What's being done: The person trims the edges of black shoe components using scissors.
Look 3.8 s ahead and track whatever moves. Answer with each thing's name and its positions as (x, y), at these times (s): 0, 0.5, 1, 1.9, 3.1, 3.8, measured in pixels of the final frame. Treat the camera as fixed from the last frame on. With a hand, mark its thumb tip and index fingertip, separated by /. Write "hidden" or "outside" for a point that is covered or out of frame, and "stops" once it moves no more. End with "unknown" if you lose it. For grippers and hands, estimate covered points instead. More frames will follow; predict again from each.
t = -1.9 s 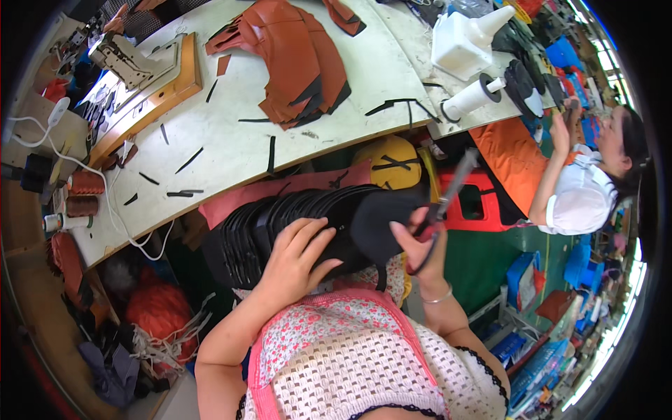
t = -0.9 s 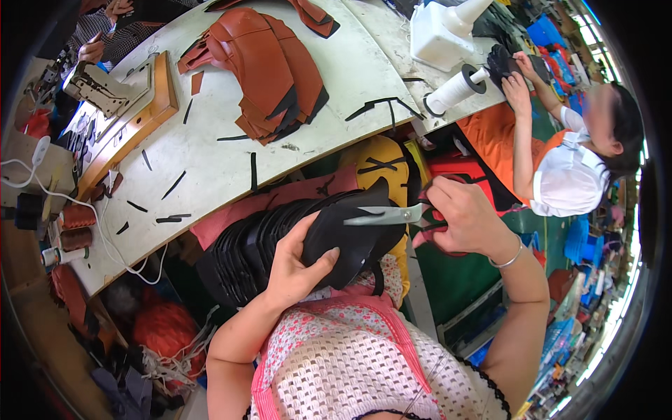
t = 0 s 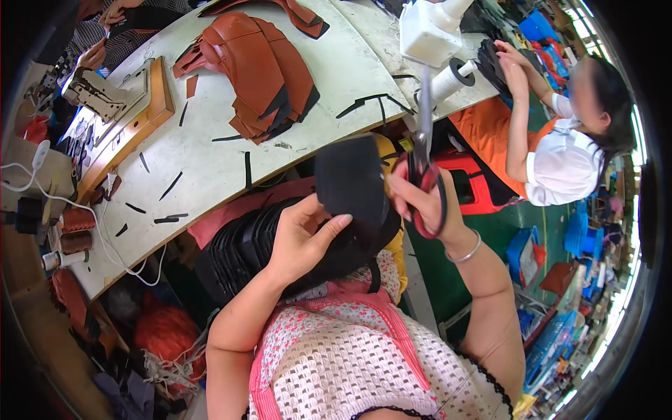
red-and-black-handled scissors: (422, 152) (413, 237) (407, 238) (412, 101) (397, 190) (389, 188)
black shoe upper: (352, 189) (349, 186) (355, 191) (332, 122) (333, 108) (344, 117)
left hand: (349, 224)/(350, 193) (347, 223)/(351, 196) (351, 230)/(360, 212) (326, 171)/(328, 160) (316, 141)/(314, 127) (330, 157)/(331, 142)
right hand: (398, 177)/(401, 182) (455, 214)/(405, 278) (441, 223)/(427, 270) (380, 139)/(394, 120) (447, 173)/(395, 232) (430, 183)/(400, 227)

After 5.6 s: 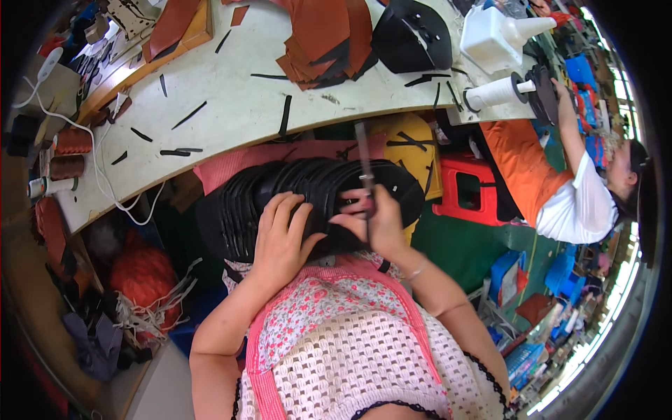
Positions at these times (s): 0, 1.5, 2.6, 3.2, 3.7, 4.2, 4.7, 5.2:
red-and-black-handled scissors: (366, 181) (429, 211) (431, 251) (423, 260) (537, 161) (423, 214) (421, 216) (410, 217)
black shoe upper: (386, 194) (382, 222) (403, 181) (413, 202) (446, 156) (368, 117) (361, 120) (361, 127)
left hand: (317, 238)/(309, 210) (374, 233)/(378, 200) (381, 222)/(393, 197) (391, 242)/(403, 233) (409, 225)/(420, 194) (356, 172)/(365, 144) (352, 177)/(360, 152) (358, 190)/(367, 167)
right hand: (340, 213)/(356, 200) (428, 230)/(451, 199) (472, 242)/(416, 292) (461, 258)/(432, 300) (479, 193)/(488, 177) (483, 237)/(407, 256) (468, 204)/(411, 263) (457, 224)/(418, 259)

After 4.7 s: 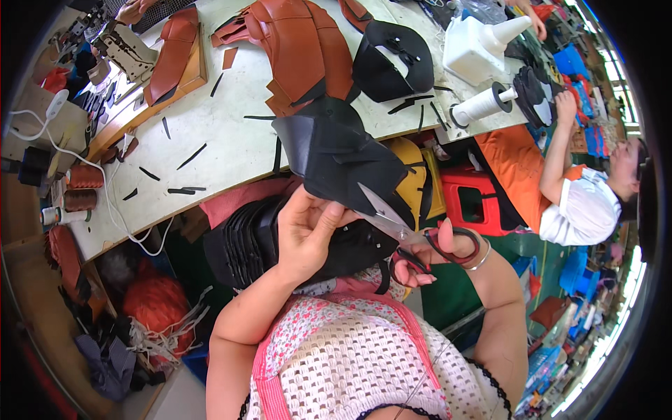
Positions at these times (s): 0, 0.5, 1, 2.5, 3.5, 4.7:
red-and-black-handled scissors: (407, 237) (396, 238) (399, 229) (416, 48) (427, 225) (446, 176)
black shoe upper: (338, 155) (345, 160) (352, 160) (390, 55) stops
black shoe upper: (359, 246) (359, 246) (359, 246) (359, 246) (363, 243) (382, 222)
left hand: (337, 207)/(342, 183) (345, 218)/(352, 196) (348, 217)/(353, 208) (314, 260)/(303, 230) (364, 248)/(358, 213) (387, 236)/(385, 193)
right hand: (451, 222)/(403, 282) (437, 243)/(409, 278) (418, 250)/(423, 262) (406, 52)/(418, 42) (424, 254)/(439, 219) (406, 214)/(420, 211)

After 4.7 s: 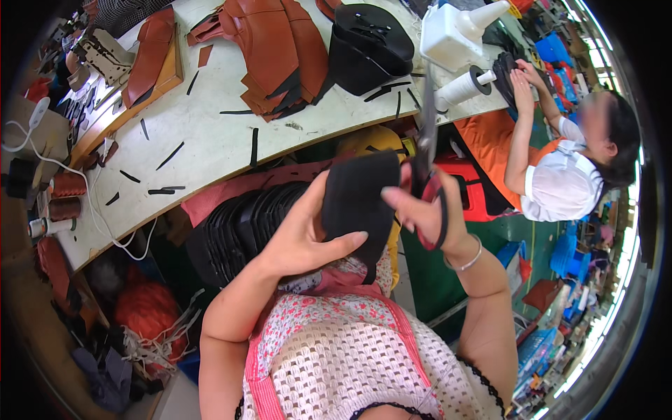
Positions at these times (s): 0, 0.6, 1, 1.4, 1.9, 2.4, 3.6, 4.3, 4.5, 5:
red-and-black-handled scissors: (424, 157) (410, 250) (408, 253) (469, 173) (403, 125) (357, 221) (332, 216) (369, 192) (433, 122) (388, 28)
black shoe upper: (359, 205) (354, 181) (380, 196) (389, 187) (271, 141) (261, 133) (277, 140) (284, 144) (339, 157) (371, 42)
left hand: (367, 221)/(362, 178) (345, 224)/(352, 191) (361, 246)/(374, 231) (377, 246)/(387, 232) (277, 194)/(279, 180) (259, 192)/(258, 177) (283, 203)/(282, 178) (301, 208)/(304, 185) (344, 218)/(350, 200) (257, 231)/(233, 215)
right hand: (386, 198)/(400, 195) (452, 239)/(396, 291) (446, 248)/(422, 297) (446, 222)/(442, 203) (363, 126)/(364, 119) (411, 213)/(362, 262) (379, 203)/(354, 254) (379, 243)/(386, 220) (381, 200)/(393, 154) (390, 38)/(394, 27)

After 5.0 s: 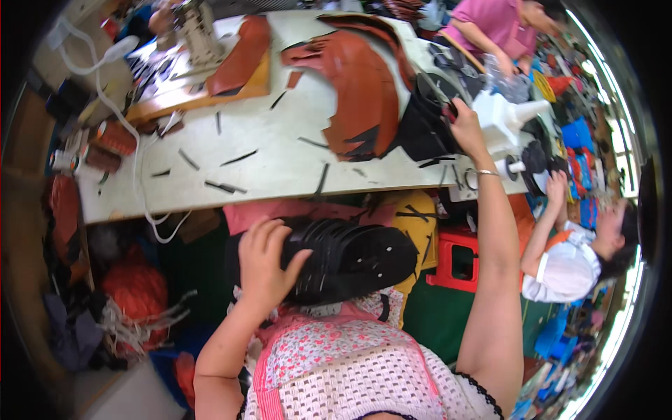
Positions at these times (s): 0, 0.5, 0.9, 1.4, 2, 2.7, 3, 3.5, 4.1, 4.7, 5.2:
red-and-black-handled scissors: (444, 105) (370, 236) (444, 250) (429, 261) (430, 251) (418, 291) (422, 285) (425, 289) (468, 161) (421, 269) (418, 266)
black shoe upper: (378, 257) (378, 254) (389, 266) (387, 264) (387, 262) (395, 219) (407, 233) (413, 240) (393, 192) (384, 186) (389, 190)
left hand: (303, 252)/(288, 232) (318, 278)/(313, 256) (391, 277)/(389, 259) (383, 276)/(383, 262) (385, 269)/(383, 257) (379, 258)/(386, 238) (385, 271)/(397, 256) (393, 276)/(404, 269) (364, 231)/(381, 219) (367, 230)/(379, 216) (376, 237)/(387, 221)
right hand: (444, 114)/(450, 106) (343, 249)/(357, 247) (406, 270)/(418, 266) (432, 282)/(447, 248) (424, 270)/(445, 252) (452, 298)/(413, 309) (463, 282)/(410, 316) (459, 289)/(440, 320) (427, 205)/(434, 189) (473, 273)/(405, 305) (460, 274)/(422, 299)

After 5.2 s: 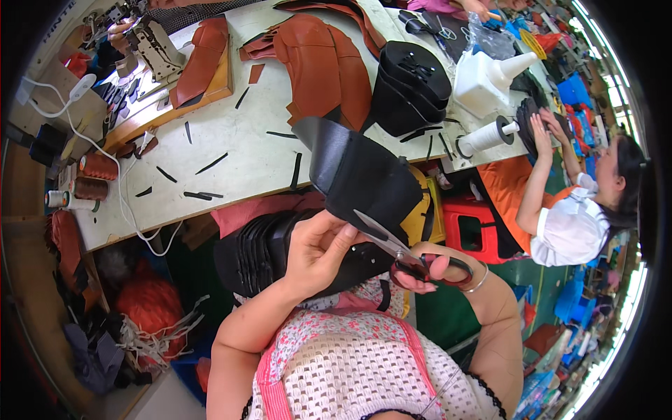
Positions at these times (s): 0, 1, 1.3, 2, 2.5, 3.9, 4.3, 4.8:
red-and-black-handled scissors: (406, 255) (472, 195) (567, 150) (362, 210) (395, 234) (427, 234) (419, 242) (413, 272)
black shoe upper: (359, 176) (366, 185) (423, 152) (416, 78) stops
black shoe upper: (362, 262) (362, 262) (362, 262) (354, 242) (370, 244) (364, 249) (363, 214) (369, 220)
left hand: (352, 229)/(362, 211) (356, 237)/(368, 229) (365, 259)/(374, 245) (314, 275)/(303, 247) (322, 271)/(312, 238) (371, 260)/(368, 234) (356, 255)/(363, 231) (360, 258)/(369, 234)
right hand: (451, 264)/(416, 289) (427, 238)/(446, 217) (479, 195)/(518, 171) (344, 239)/(357, 226) (350, 256)/(365, 248) (411, 262)/(422, 248) (418, 254)/(417, 251) (456, 269)/(408, 307)

